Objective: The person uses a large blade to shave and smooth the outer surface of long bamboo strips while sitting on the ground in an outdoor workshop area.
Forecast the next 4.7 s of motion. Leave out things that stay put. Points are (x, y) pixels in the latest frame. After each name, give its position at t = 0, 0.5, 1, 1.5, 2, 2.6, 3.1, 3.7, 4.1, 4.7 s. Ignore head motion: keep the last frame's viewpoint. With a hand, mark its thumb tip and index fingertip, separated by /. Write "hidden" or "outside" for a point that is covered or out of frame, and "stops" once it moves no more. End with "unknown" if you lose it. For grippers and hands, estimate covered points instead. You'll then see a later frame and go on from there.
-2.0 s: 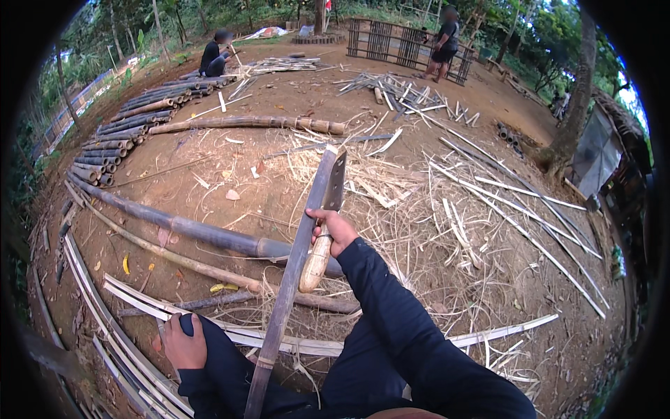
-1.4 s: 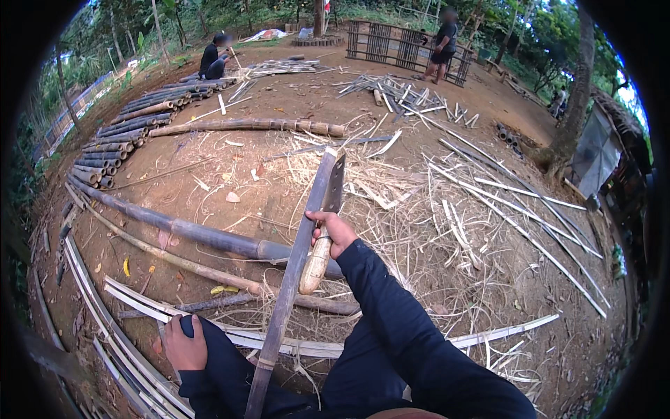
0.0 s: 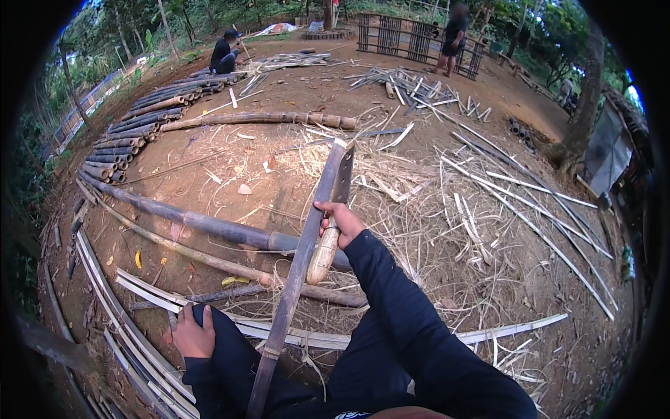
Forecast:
machete with perforated blade and wooden handle: (337, 203) (337, 204) (337, 205) (336, 203) (341, 203) (338, 202) (337, 202) (363, 170) (368, 198) (367, 212)
bamboo strip with dark skin and pale inside: (298, 270) (298, 271) (298, 270) (293, 283) (299, 273) (300, 260) (298, 256) (312, 244) (270, 246) (315, 292)
left hand: (205, 309)/(189, 305) (203, 309)/(191, 302) (203, 308)/(191, 303) (235, 345)/(228, 335) (269, 354)/(274, 359) (247, 378)/(248, 377) (227, 358)/(229, 361) (267, 403)/(283, 410) (244, 339)/(256, 358) (301, 348)/(290, 344)
right hand: (316, 203)/(322, 209) (316, 203)/(321, 209) (315, 203)/(321, 209) (316, 201)/(321, 207) (319, 202)/(325, 207) (315, 203)/(317, 208) (313, 202)/(316, 207) (343, 167)/(335, 169) (346, 193)/(346, 202) (366, 239)/(381, 247)

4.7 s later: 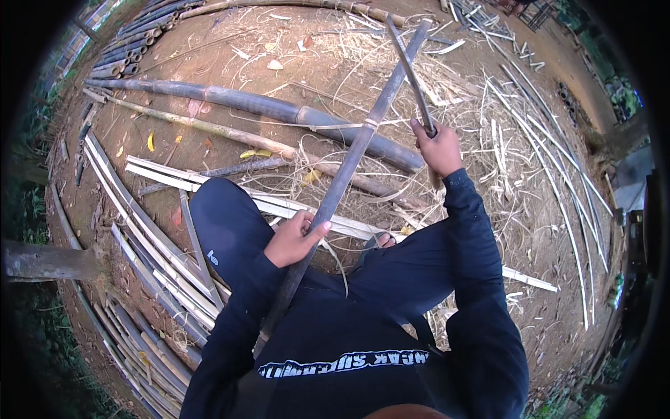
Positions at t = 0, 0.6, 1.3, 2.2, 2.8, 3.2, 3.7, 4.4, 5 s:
machete with perforated blade and wooden handle: (419, 100) (351, 181) (379, 162) (354, 188) (419, 110) (353, 181) (391, 129) (390, 122) (413, 110)
bamboo strip with dark skin and pale inside: (349, 168) (358, 157) (347, 162) (356, 158) (359, 164) (354, 158) (349, 176) (340, 178) (343, 179)
left hand: (325, 225)/(311, 221) (325, 230)/(320, 226) (323, 239)/(304, 236) (317, 226)/(321, 240) (315, 234)/(319, 260) (312, 219)/(332, 247) (314, 217)/(335, 244) (310, 259)/(313, 243) (294, 235)/(323, 250)
right hand: (412, 125)/(425, 138) (383, 197)/(388, 187) (414, 172)/(420, 167) (392, 196)/(397, 189) (438, 139)/(448, 140) (389, 197)/(397, 188) (364, 163)/(377, 171) (356, 158)/(375, 166) (371, 129)/(391, 136)

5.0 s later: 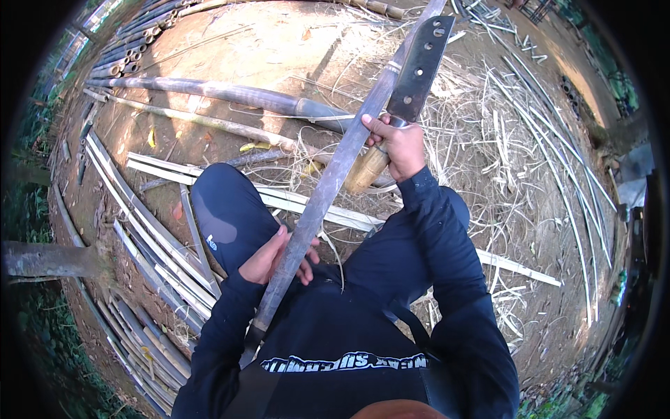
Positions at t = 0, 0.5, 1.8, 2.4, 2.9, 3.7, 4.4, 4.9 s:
machete with perforated blade and wooden handle: (408, 96) (347, 135) (439, 67) (417, 109) (456, 62) (400, 156) (435, 102) (417, 112)
bamboo strip with dark skin and pale inside: (337, 168) (353, 132) (377, 116) (374, 123) (391, 129) (394, 129) (387, 132) (395, 103)
left hand: (289, 226)/(319, 240) (315, 234)/(309, 256) (323, 251)/(318, 265) (323, 253)/(318, 262) (321, 272)/(314, 280) (337, 247)/(325, 237) (328, 255)/(318, 246) (325, 262)/(313, 252)
right hand: (365, 116)/(386, 123) (384, 159)/(395, 155) (465, 99)/(476, 100) (451, 132)/(459, 132) (477, 92)/(488, 98) (441, 180)/(447, 171) (465, 129)/(473, 125) (453, 130)/(459, 126)

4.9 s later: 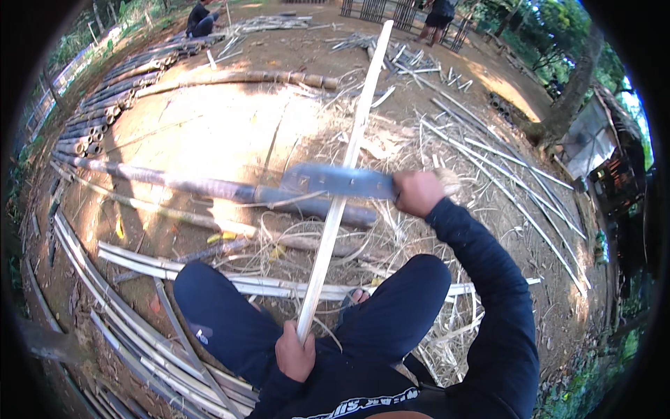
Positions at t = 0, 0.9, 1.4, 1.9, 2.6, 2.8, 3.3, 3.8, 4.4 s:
machete with perforated blade and wooden handle: (364, 183) (325, 263) (323, 279) (345, 170) (341, 171) (349, 164) (316, 295) (328, 264) (340, 257)
bamboo strip with dark skin and pale inside: (344, 180) (322, 202) (318, 219) (297, 277) (297, 286) (302, 276) (309, 258) (314, 250) (338, 241)
left hand: (312, 334)/(299, 327) (303, 310)/(296, 307) (293, 304)/(301, 316) (295, 255)/(307, 264) (281, 337)/(294, 347) (290, 345)/(290, 365) (302, 311)/(303, 324) (311, 302)/(308, 325) (324, 319)/(316, 336)
right hand: (398, 191)/(403, 185) (361, 264)/(361, 252) (360, 276)/(357, 261) (320, 199)/(323, 203) (312, 193)/(331, 197) (321, 177)/(331, 187) (359, 290)/(357, 279) (368, 257)/(370, 248) (382, 253)/(381, 245)

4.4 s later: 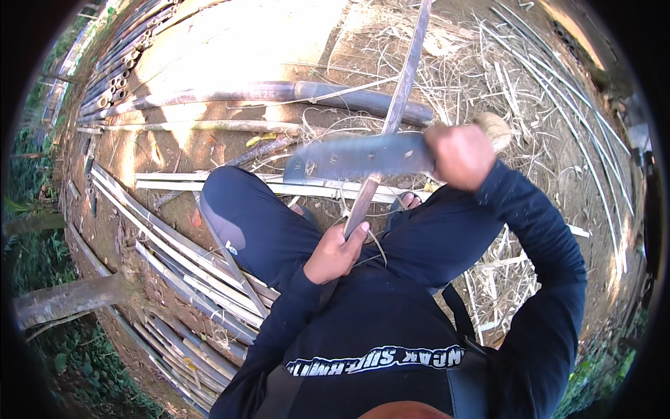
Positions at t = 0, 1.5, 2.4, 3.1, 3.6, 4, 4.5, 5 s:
machete with perforated blade and wooden handle: (389, 154) (385, 166) (399, 115) (382, 190) (401, 141) (427, 101) (432, 86) (436, 78)
bamboo strip with dark skin and pale inside: (388, 134) (371, 157) (373, 145) (378, 149) (378, 155) (381, 153) (387, 142) (391, 136)
left hand: (367, 226)/(356, 246) (361, 217)/(361, 227) (357, 219)/(357, 225) (354, 226)/(347, 225) (354, 235)/(346, 230) (355, 233)/(348, 228) stops
right hand: (440, 154)/(439, 145) (417, 169)/(421, 161) (432, 123)/(437, 118) (415, 176)/(415, 171) (427, 141)/(432, 138) (449, 111)/(456, 113) (453, 90)/(460, 90) (454, 89)/(461, 89)

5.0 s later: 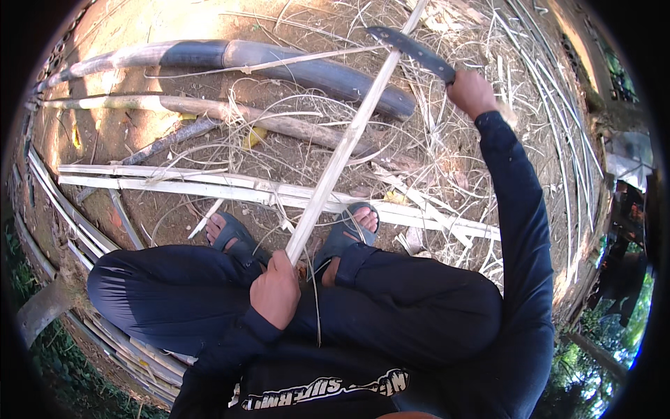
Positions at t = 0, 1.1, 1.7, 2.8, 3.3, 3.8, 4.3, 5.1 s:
machete with perforated blade and wooden handle: (429, 61) (335, 202) (329, 212) (395, 116) (361, 160) (404, 103) (321, 206) (385, 91)
bamboo strip with dark skin and pale inside: (351, 138) (344, 147) (340, 159) (343, 168) (352, 158) (338, 153) (323, 160) (315, 148)
left hand: (293, 271)/(282, 267) (297, 254)/(288, 258) (298, 239)/(296, 256) (289, 261)/(291, 280) (285, 275)/(286, 294) (285, 268)/(287, 275) (279, 259)/(284, 279) (261, 245)/(270, 262)
right hand: (452, 83)/(460, 84) (379, 214)/(381, 202) (370, 214)/(373, 203) (426, 150)/(435, 146) (407, 162)/(410, 153) (417, 136)/(425, 139) (365, 210)/(369, 199) (403, 127)/(412, 123)

